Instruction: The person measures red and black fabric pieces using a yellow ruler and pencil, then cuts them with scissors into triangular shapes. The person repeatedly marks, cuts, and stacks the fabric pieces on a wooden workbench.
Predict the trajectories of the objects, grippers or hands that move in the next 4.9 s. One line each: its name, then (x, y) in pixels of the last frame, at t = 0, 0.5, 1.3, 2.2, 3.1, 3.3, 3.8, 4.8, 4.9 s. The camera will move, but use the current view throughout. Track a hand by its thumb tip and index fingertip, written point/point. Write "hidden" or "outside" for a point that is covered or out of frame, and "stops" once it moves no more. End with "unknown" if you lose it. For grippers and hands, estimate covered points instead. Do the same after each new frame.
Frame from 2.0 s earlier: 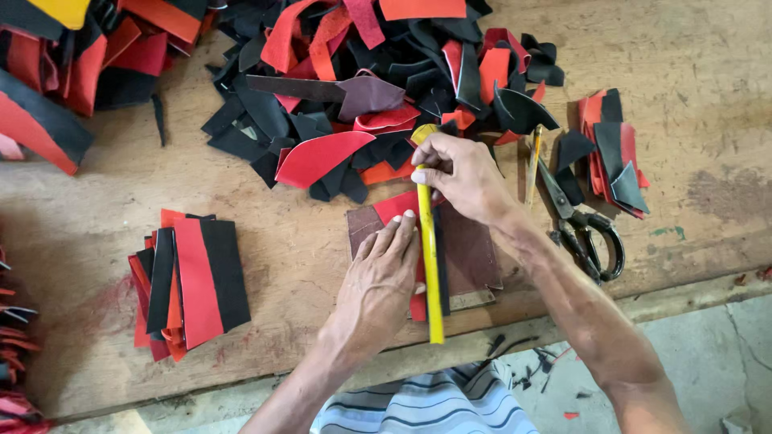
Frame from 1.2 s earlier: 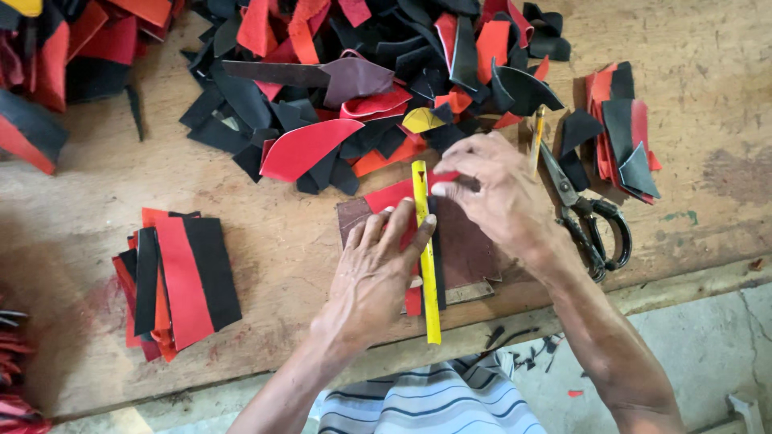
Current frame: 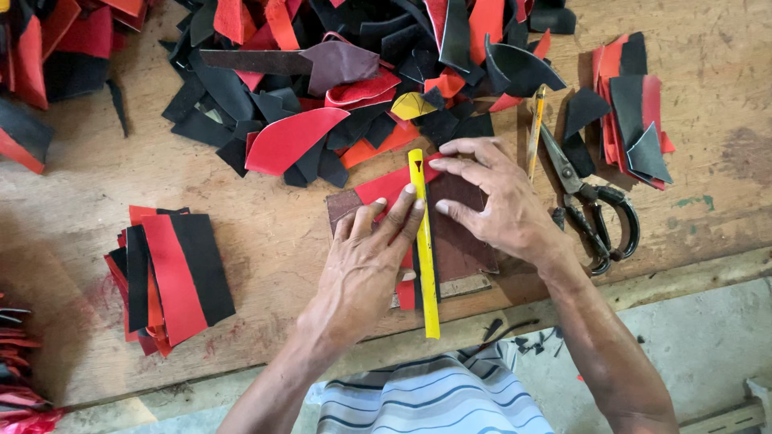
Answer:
yellow pencil: (536, 133) (536, 133) (536, 133) (536, 133) (536, 133) (536, 133) (536, 133) (474, 153) (467, 154)
left hand: (406, 275)/(418, 201) (411, 275)/(422, 200) (409, 281)/(420, 203) (407, 280)/(418, 201) (410, 279)/(423, 201) (411, 278)/(423, 201) (413, 282)/(425, 200) (433, 269)/(418, 200) (433, 269)/(418, 198)
right hand: (441, 212)/(432, 164) (451, 309)/(458, 225) (439, 341)/(447, 281) (433, 343)/(445, 279) (439, 340)/(448, 279) (439, 341)/(449, 279) (438, 340)/(448, 277) (458, 161)/(463, 153) (449, 164)/(453, 157)

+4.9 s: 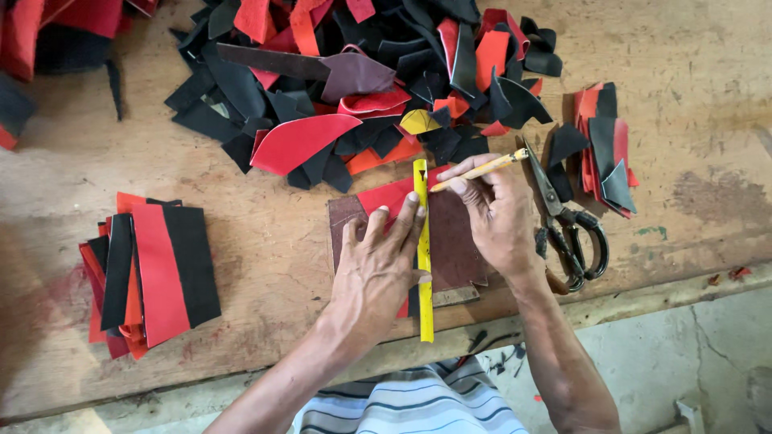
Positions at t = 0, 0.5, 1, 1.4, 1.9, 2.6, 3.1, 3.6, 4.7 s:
yellow ruler: (423, 251) (424, 250) (425, 249) (427, 249) (437, 253) (477, 242) stops
yellow pencil: (478, 171) (478, 162) (480, 160) (483, 176) (509, 192) stops
black-handled scissors: (560, 215) (560, 215) (560, 215) (560, 215) (560, 215) (581, 219) (642, 243) (501, 261) (482, 242)
red fabric strip: (398, 193) (398, 193) (398, 193) (398, 193) (412, 187) (434, 183) (433, 168) (438, 191) (435, 190)
left hand: (426, 280)/(418, 211) (426, 280)/(416, 212) (427, 279)/(417, 209) (429, 278)/(420, 207) (401, 259)/(420, 203) (426, 204)/(419, 182) (432, 184)/(427, 167) (436, 190)/(447, 186) (435, 182)/(448, 182)
right hand: (451, 180)/(455, 175) (447, 170)/(454, 162) (448, 169)/(458, 160) (450, 183)/(459, 173) (437, 252)/(439, 231) (572, 260)/(605, 239) (604, 294)/(615, 272) (482, 311)/(502, 290) (461, 280)/(468, 266)

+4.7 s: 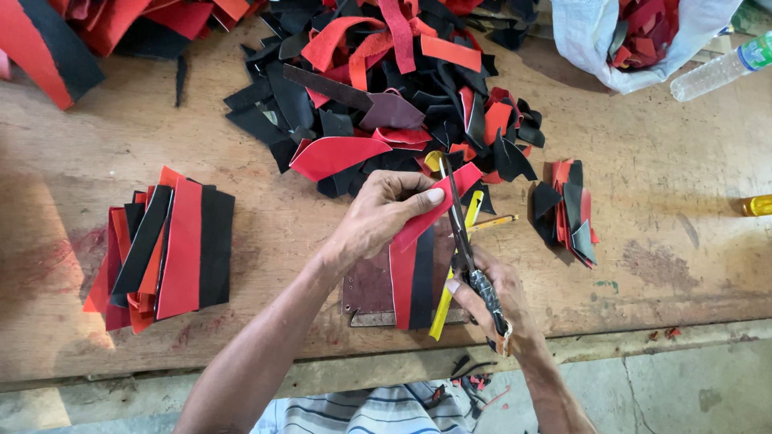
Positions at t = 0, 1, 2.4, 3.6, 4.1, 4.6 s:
black-handled scissors: (467, 253) (462, 259) (466, 242) (468, 246) (469, 244) (469, 237)
red fabric strip: (431, 210) (421, 216) (432, 179) stops
left hand: (442, 195)/(447, 200) (439, 196)/(441, 203) (435, 185)/(440, 175) (437, 184)/(444, 182) (445, 194)/(441, 168) (447, 195)/(448, 166)
right hand: (449, 283)/(453, 275) (449, 281)/(452, 283) (443, 271)/(452, 256) (453, 274)/(449, 241) (452, 273)/(453, 241) (453, 262)/(451, 246)

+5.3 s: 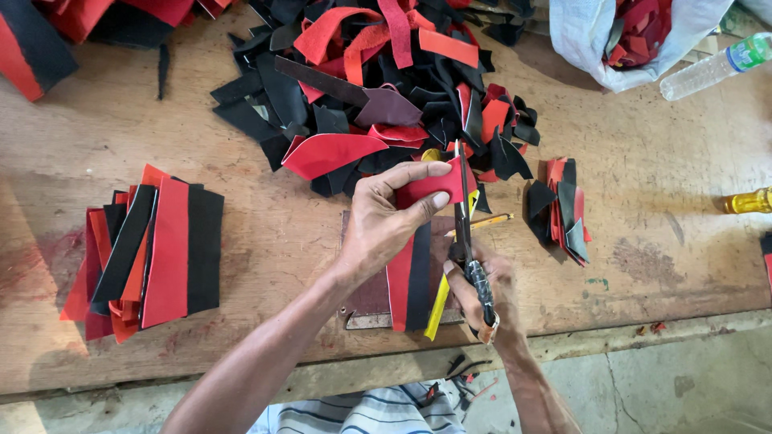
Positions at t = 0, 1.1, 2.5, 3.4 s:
black-handled scissors: (466, 241) (509, 231) (530, 235) (530, 235)
red fabric strip: (433, 186) (399, 216) (420, 250) (541, 269)
left hand: (448, 199)/(447, 169) (395, 208)/(402, 197) (407, 273)/(412, 247) (551, 227)/(565, 202)
right hand: (446, 264)/(444, 259) (501, 266)/(522, 242) (446, 273)/(450, 254) (552, 265)/(556, 252)

